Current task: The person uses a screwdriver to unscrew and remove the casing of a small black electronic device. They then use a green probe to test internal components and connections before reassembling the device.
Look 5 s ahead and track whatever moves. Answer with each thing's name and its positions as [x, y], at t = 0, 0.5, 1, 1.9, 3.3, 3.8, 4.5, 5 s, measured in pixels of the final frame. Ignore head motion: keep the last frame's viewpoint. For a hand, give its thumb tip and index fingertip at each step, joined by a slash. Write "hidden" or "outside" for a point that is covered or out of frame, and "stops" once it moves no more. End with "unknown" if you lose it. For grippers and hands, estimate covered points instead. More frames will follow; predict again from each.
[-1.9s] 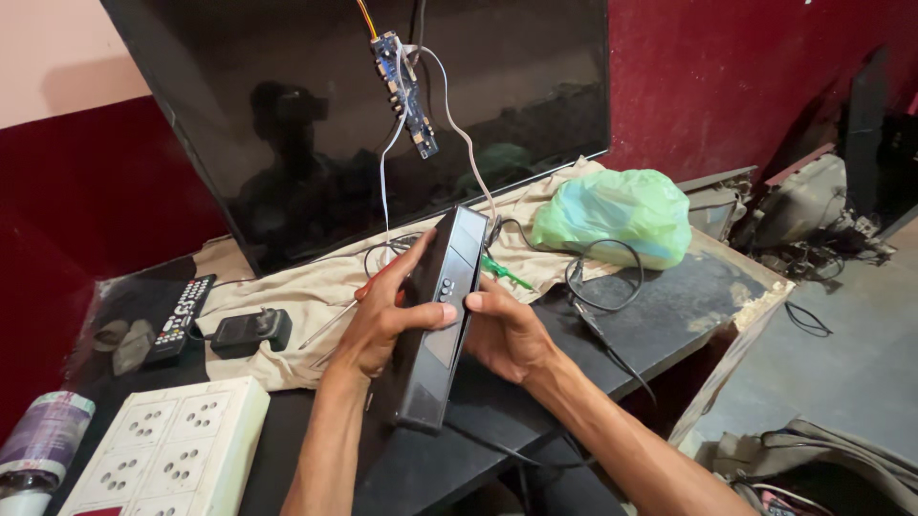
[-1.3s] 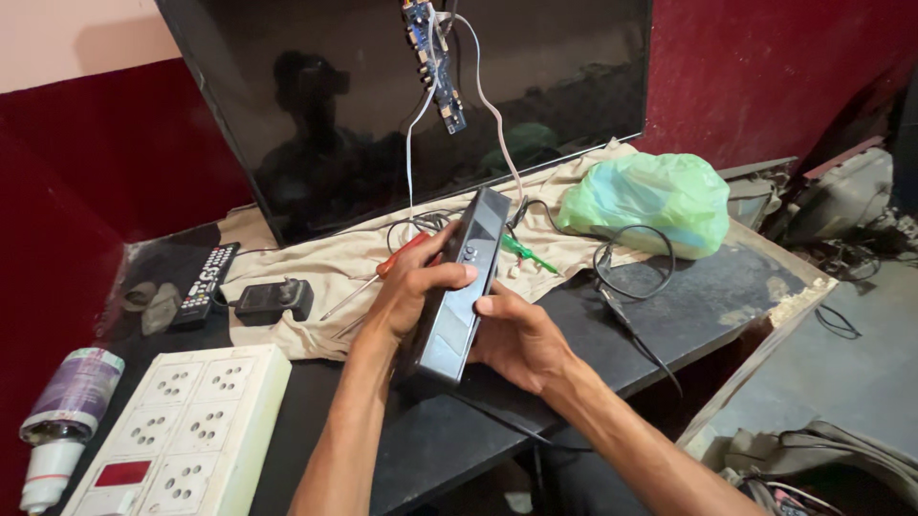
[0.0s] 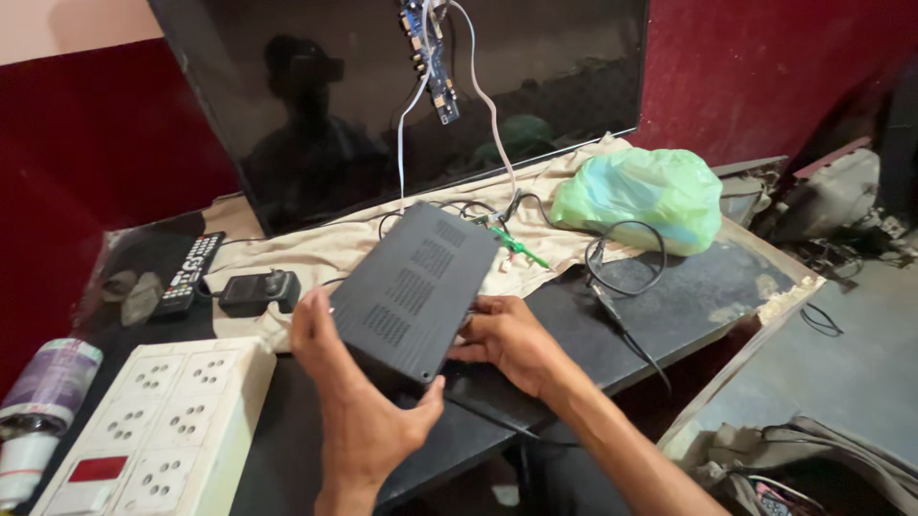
black set-top box: [413, 294] [408, 283] [388, 293] [431, 274] [428, 268] [422, 265] stops
green tester screwdriver: [519, 249] [493, 232] [481, 272] [430, 397] [420, 381] stops
left hand: [438, 375]/[314, 289] [427, 378]/[330, 267] [420, 386]/[278, 328] [416, 306]/[370, 279] [414, 303]/[403, 303] stops
right hand: [464, 321]/[442, 309] [509, 241]/[508, 226] [494, 274]/[510, 232] [445, 369]/[442, 344] [440, 363]/[432, 369] [441, 351]/[444, 363] [452, 376]/[441, 347] [446, 354]/[442, 373]

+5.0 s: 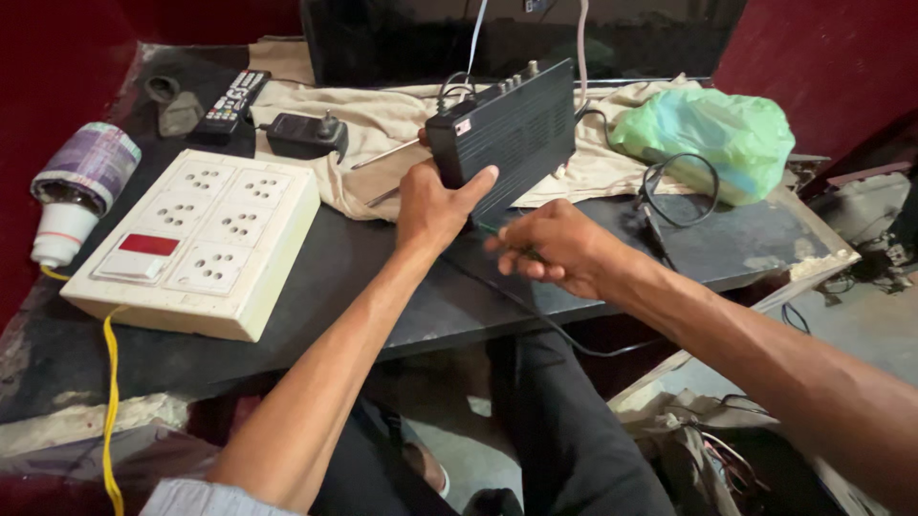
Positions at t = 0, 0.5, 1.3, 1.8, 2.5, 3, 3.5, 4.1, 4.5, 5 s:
black set-top box: [505, 140] [507, 140] [506, 141] [505, 140] [505, 140] [490, 133] [477, 135] [467, 133] [478, 133] [481, 132]
green tester screwdriver: [496, 234] [491, 230] [491, 232] [491, 233] [490, 234] [529, 202] [513, 180] [486, 202] [478, 205] [490, 208]
left hand: [492, 171]/[471, 178] [495, 169]/[472, 174] [494, 170]/[470, 172] [495, 169]/[467, 174] [495, 174]/[470, 179] [477, 160]/[466, 171] [464, 153]/[459, 163] [458, 150]/[450, 164] [463, 153]/[457, 162] [470, 154]/[462, 170]
right hand: [506, 234]/[496, 252] [499, 235]/[506, 237] [503, 237]/[497, 226] [515, 251]/[513, 239] [504, 241]/[506, 249] [521, 212]/[509, 186] [505, 163]/[544, 103] [495, 195]/[502, 215] [526, 211]/[500, 196] [498, 204]/[502, 216]

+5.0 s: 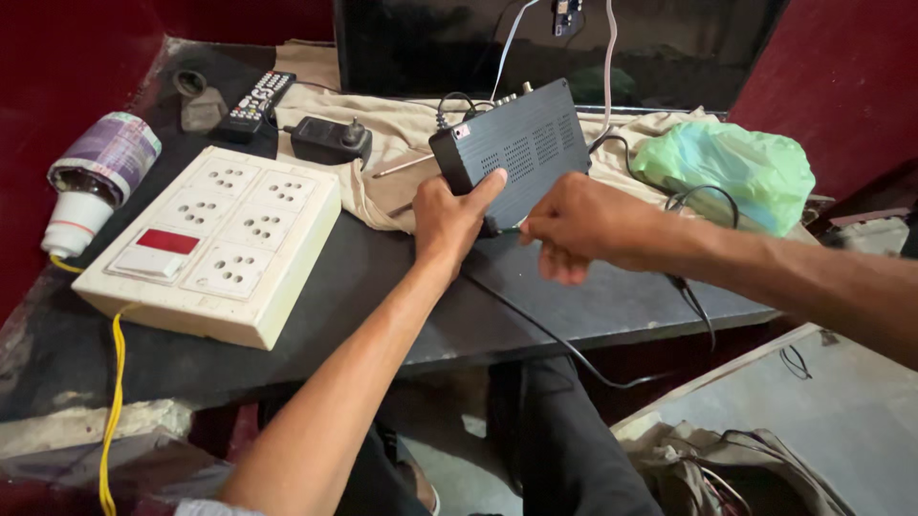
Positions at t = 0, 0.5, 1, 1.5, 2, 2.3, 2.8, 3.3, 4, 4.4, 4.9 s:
green tester screwdriver: [518, 229] [516, 229] [515, 230] [524, 240] [533, 249] [526, 244] [512, 234] [533, 242] [590, 245] [624, 247] [624, 247]
left hand: [502, 175]/[490, 190] [500, 176]/[486, 185] [504, 175]/[489, 186] [507, 178]/[485, 185] [505, 178]/[485, 191] [502, 176]/[487, 183] [503, 178]/[488, 188] [502, 176]/[457, 148] [494, 152]/[451, 116] [559, 238]/[465, 93] [550, 222]/[444, 91]
right hand: [527, 226]/[527, 237] [520, 224]/[543, 258] [536, 249]/[529, 226] [530, 251]/[539, 246] [525, 240]/[523, 251] [541, 255]/[529, 227] [536, 251]/[532, 236] [587, 260]/[556, 238] [547, 254]/[558, 124] [568, 240]/[507, 79] [559, 229]/[479, 115]

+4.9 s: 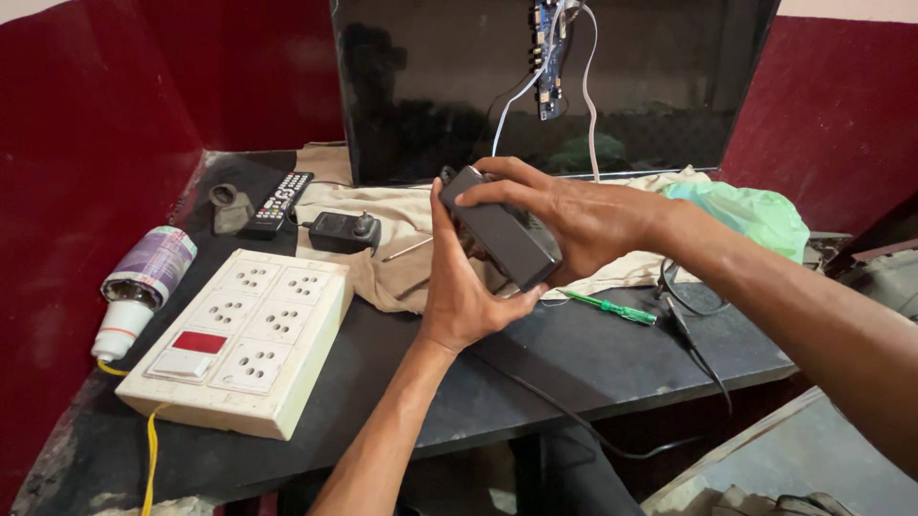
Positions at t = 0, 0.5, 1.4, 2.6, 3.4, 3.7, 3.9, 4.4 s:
black set-top box: [501, 229] [497, 229] [520, 227] [558, 252] [561, 271] [571, 274] [570, 269] [583, 273]
green tester screwdriver: [611, 308] [611, 308] [612, 295] [655, 270] [662, 285] [665, 283] [682, 300] [601, 319]
left hand: [542, 289]/[432, 180] [531, 290]/[438, 178] [507, 256]/[431, 190] [494, 280]/[481, 215] [537, 311]/[504, 240] [551, 326]/[513, 220] [555, 305]/[497, 218] [565, 312]/[497, 220]
right hand: [552, 295]/[464, 199] [548, 294]/[456, 197] [620, 312]/[620, 292] [648, 284]/[650, 259] [653, 290]/[655, 269] [657, 289]/[659, 267] [670, 308]/[675, 278] [603, 346]/[603, 316]

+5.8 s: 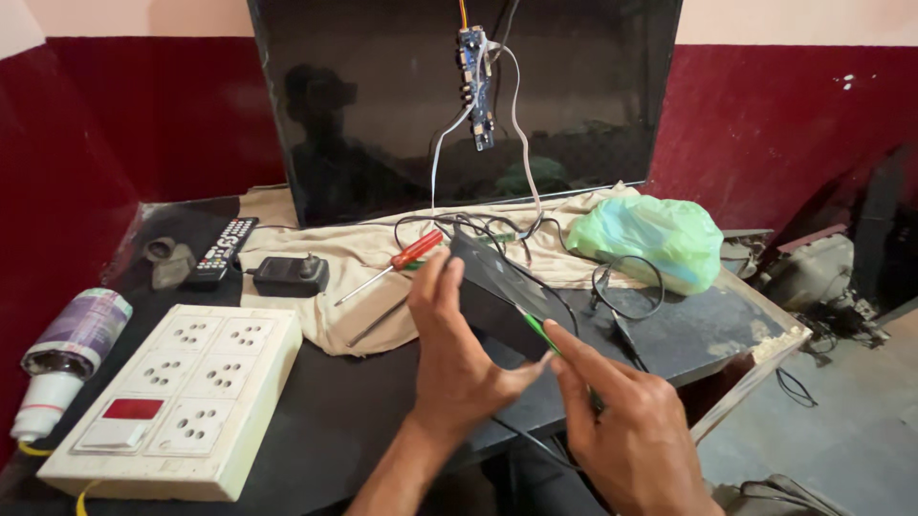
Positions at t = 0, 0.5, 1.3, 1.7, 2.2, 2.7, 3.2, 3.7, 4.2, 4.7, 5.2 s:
black set-top box: [502, 298] [521, 305] [530, 303] [534, 302] [525, 302] [526, 302] [533, 306] [549, 310] [537, 249] [485, 250] [468, 216]
green tester screwdriver: [541, 331] [578, 356] [603, 342] [597, 372] [583, 363] [567, 348] [635, 311] [629, 288] [574, 271] [530, 271] [489, 269]
left hand: [546, 351]/[452, 261] [570, 361]/[470, 288] [584, 359]/[524, 302] [585, 365]/[544, 321] [579, 363]/[543, 326] [573, 356]/[545, 339] [584, 381]/[575, 347] [532, 349]/[571, 311] [507, 258]/[481, 239] [472, 254]/[443, 225] [470, 251]/[436, 213]
right hand: [552, 365]/[546, 318] [595, 392]/[587, 343] [634, 331]/[606, 337] [615, 402]/[609, 375] [593, 373]/[589, 349] [578, 373]/[579, 346] [634, 334]/[640, 304] [628, 309]/[634, 290] [580, 291]/[580, 264] [522, 278]/[516, 249] [498, 272]/[484, 266]

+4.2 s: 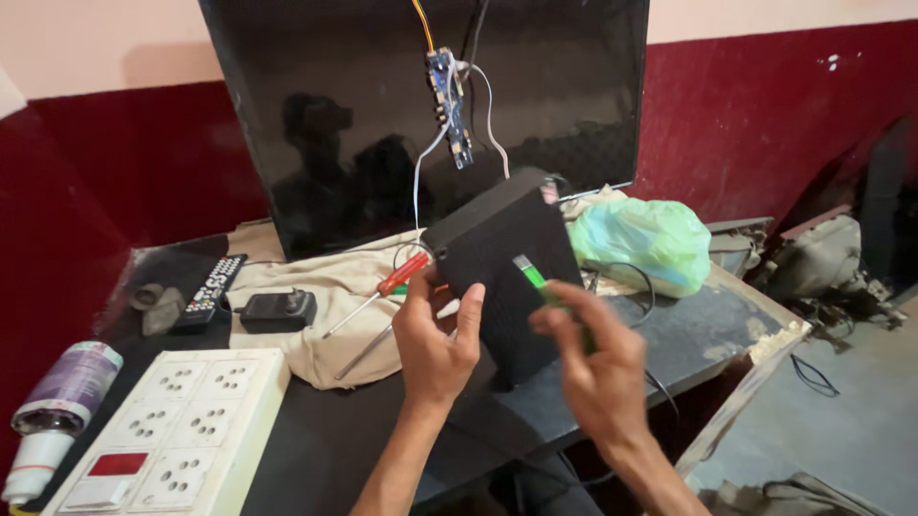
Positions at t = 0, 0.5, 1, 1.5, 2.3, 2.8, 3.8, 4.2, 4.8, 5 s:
black set-top box: [509, 272] [459, 277] [439, 246] [437, 246] [441, 252] [439, 255] [433, 261] [433, 252] stops
green tester screwdriver: [546, 292] [504, 295] [461, 297] [455, 321] [459, 330] [446, 330] [465, 346] [427, 332] [438, 326] [441, 326]
left hand: [480, 284]/[455, 267] [445, 282]/[416, 255] [443, 279]/[408, 245] [441, 278]/[419, 264] [448, 283]/[420, 265] [449, 288]/[418, 268] [443, 297]/[412, 273] [445, 296]/[419, 284] [447, 295]/[419, 277] [443, 296]/[415, 278]
right hand: [554, 312]/[553, 284] [496, 303]/[489, 274] [468, 300]/[457, 294] [468, 328]/[452, 317] [471, 338]/[460, 329] [456, 341]/[448, 332] [457, 327]/[432, 353] [427, 342]/[427, 314] [460, 333]/[465, 310] [455, 324]/[450, 311]

